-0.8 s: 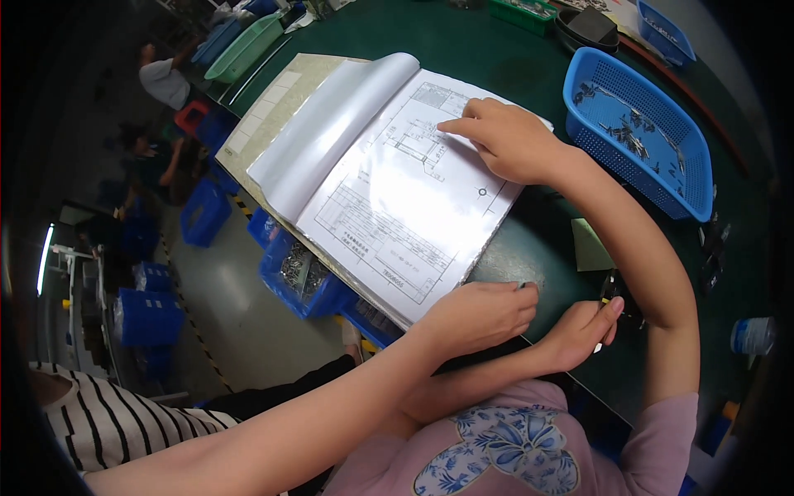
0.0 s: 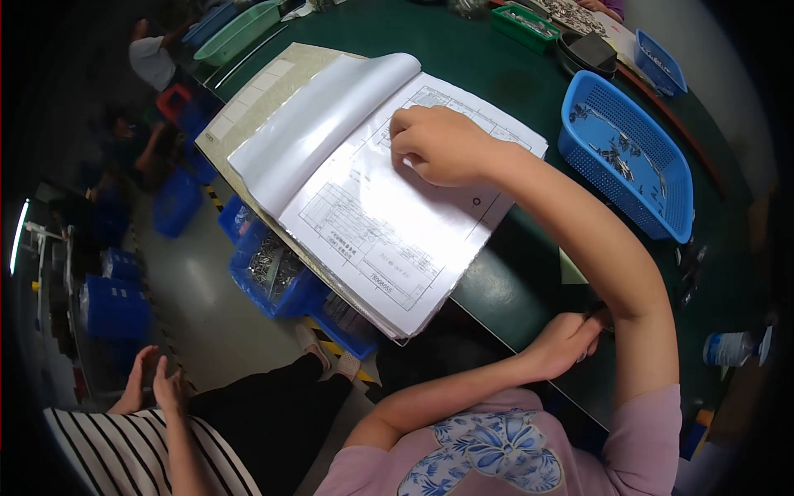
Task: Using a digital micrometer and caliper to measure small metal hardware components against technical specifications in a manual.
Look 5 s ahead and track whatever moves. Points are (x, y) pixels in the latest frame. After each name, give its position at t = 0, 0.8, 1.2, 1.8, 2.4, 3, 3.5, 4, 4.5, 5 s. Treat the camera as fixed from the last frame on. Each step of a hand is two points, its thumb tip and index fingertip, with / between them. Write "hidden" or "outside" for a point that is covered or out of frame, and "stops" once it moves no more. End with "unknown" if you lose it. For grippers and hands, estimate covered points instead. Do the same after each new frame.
digital caliper: (603, 317) (605, 312) (655, 293) (611, 321) (538, 355) (548, 377) (598, 331) (615, 372) (614, 313) (589, 318)
left hand: (601, 310)/(588, 350) (590, 303)/(580, 349) (591, 340)/(576, 369) (562, 297)/(585, 286) (531, 274)/(586, 290) (562, 325)/(567, 335) (545, 323)/(549, 314) (540, 322)/(537, 300) (548, 325)/(541, 296) (539, 324)/(532, 293)
right hand: (424, 142)/(410, 146) (618, 330)/(617, 309) (645, 320)/(661, 308) (615, 334)/(626, 311) (565, 334)/(567, 322) (563, 343)/(575, 342) (581, 354)/(623, 330) (599, 376)/(666, 316) (614, 336)/(639, 303) (598, 338)/(620, 311)

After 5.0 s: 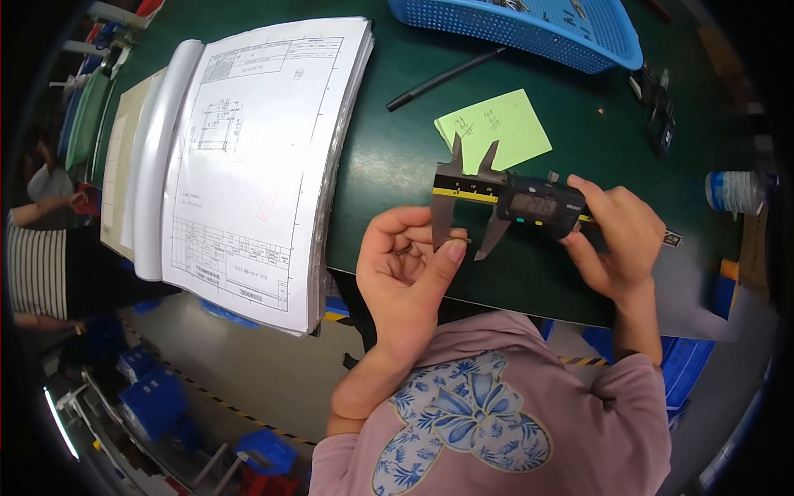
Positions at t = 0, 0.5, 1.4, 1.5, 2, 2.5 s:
digital caliper: (536, 206) (515, 205) (512, 208) (514, 210) (508, 204) (558, 182)
left hand: (458, 247)/(427, 211) (452, 251)/(421, 214) (447, 254)/(420, 218) (450, 254)/(422, 217) (450, 252)/(430, 213) outside
right hand: (562, 229)/(580, 181) (548, 230)/(584, 207) (548, 232)/(581, 211) (549, 233)/(587, 215) (553, 229)/(581, 207) (582, 219)/(628, 227)

